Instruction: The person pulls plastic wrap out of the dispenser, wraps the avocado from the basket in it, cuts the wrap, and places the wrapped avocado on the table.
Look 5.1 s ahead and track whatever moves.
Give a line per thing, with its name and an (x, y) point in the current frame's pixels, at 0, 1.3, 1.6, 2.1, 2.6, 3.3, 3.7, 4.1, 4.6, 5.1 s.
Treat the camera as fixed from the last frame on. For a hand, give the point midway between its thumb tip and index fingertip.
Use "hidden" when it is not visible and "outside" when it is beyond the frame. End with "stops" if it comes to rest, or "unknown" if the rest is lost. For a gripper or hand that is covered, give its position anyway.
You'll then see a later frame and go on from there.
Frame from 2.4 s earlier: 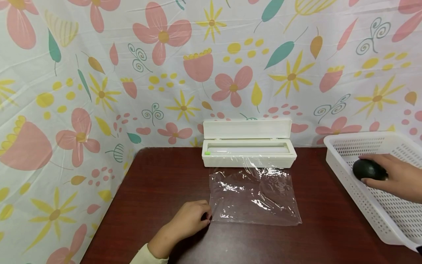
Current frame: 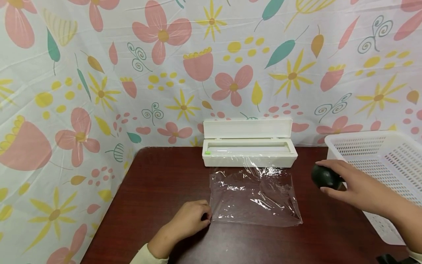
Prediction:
dark green avocado: (326, 177) (298, 183) (292, 184) (283, 186) (276, 188) (264, 189) (262, 187) (259, 184) (255, 184) (253, 185)
left hand: (215, 221) (215, 220) (215, 220) (215, 221) (216, 220) (216, 221) (216, 221) (220, 220) (234, 193) (247, 181)
right hand: (325, 178) (298, 183) (292, 184) (284, 185) (276, 186) (266, 188) (263, 186) (260, 183) stops

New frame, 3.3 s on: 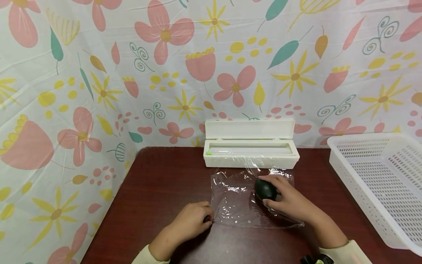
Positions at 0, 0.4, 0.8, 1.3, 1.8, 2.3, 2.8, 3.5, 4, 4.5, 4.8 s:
dark green avocado: (266, 190) (263, 188) (260, 185) (257, 185) (255, 186) (253, 185) (251, 184) (250, 178) stops
left hand: (217, 222) (217, 222) (221, 221) (235, 194) (248, 182) (252, 177) (252, 179) (248, 176) (247, 176) stops
right hand: (268, 189) (265, 187) (262, 185) (260, 184) (258, 185) (257, 185) (258, 184) (264, 178) stops

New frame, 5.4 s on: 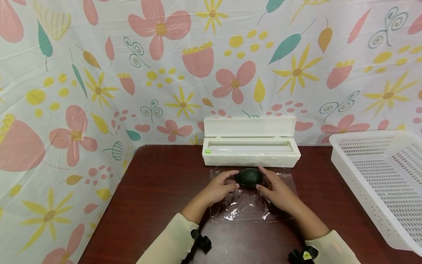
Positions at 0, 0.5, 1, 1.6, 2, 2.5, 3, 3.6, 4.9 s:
left hand: (246, 178) (246, 178) (244, 177) (240, 172) (239, 171) (233, 193) (229, 208) (223, 221) (216, 216)
right hand: (265, 175) (264, 176) (264, 175) (269, 171) (277, 171) (287, 190) (295, 203) (299, 213) (306, 214)

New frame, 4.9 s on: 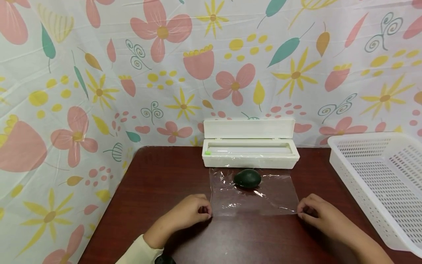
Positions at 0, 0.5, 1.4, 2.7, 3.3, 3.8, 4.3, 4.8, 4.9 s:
clear plastic wrap sheet: (253, 193) (253, 190) (253, 184) (251, 178) stops
left hand: (216, 217) (215, 208) (215, 193) (214, 173) (214, 166) (215, 164) (217, 166) (218, 172) (217, 173)
right hand: (305, 214) (306, 209) (306, 197) (302, 174) (300, 167) (297, 165) (295, 168) (294, 173) (294, 174)

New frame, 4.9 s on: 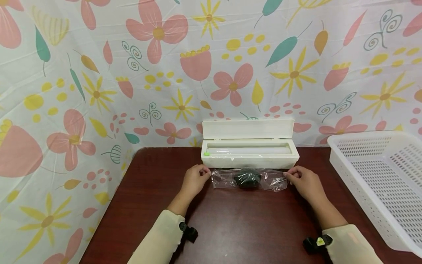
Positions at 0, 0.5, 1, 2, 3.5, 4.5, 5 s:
dark green avocado: (247, 179) (247, 179) (247, 179) (248, 180) (248, 177) (246, 173) (249, 168)
clear plastic wrap sheet: (249, 179) (249, 179) (249, 179) (249, 178) (249, 176) (248, 172) (249, 166)
left hand: (217, 174) (217, 176) (217, 174) (254, 178) (251, 178) (256, 170) (254, 167)
right hand: (294, 175) (293, 177) (292, 176) (256, 177) (256, 176) (257, 173) (259, 168)

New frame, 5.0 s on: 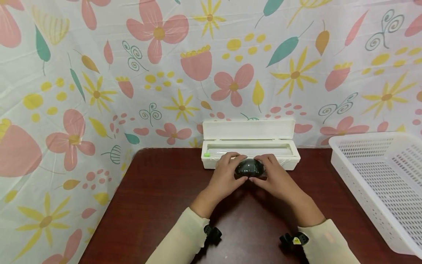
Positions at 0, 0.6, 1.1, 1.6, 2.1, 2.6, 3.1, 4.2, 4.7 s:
dark green avocado: (249, 169) (249, 161) (248, 158) (248, 155) (248, 155) (248, 153) (250, 149) (252, 146) (253, 146)
clear plastic wrap sheet: (249, 167) (249, 160) (248, 157) (248, 155) (248, 155) (248, 153) (250, 149) (252, 147) (253, 146)
left hand: (255, 167) (255, 163) (251, 158) (251, 156) (250, 154) (248, 153) (250, 150) (251, 146) (251, 145)
right hand: (260, 169) (260, 159) (256, 158) (260, 155) (261, 155) (262, 153) (264, 150) (267, 147) (268, 146)

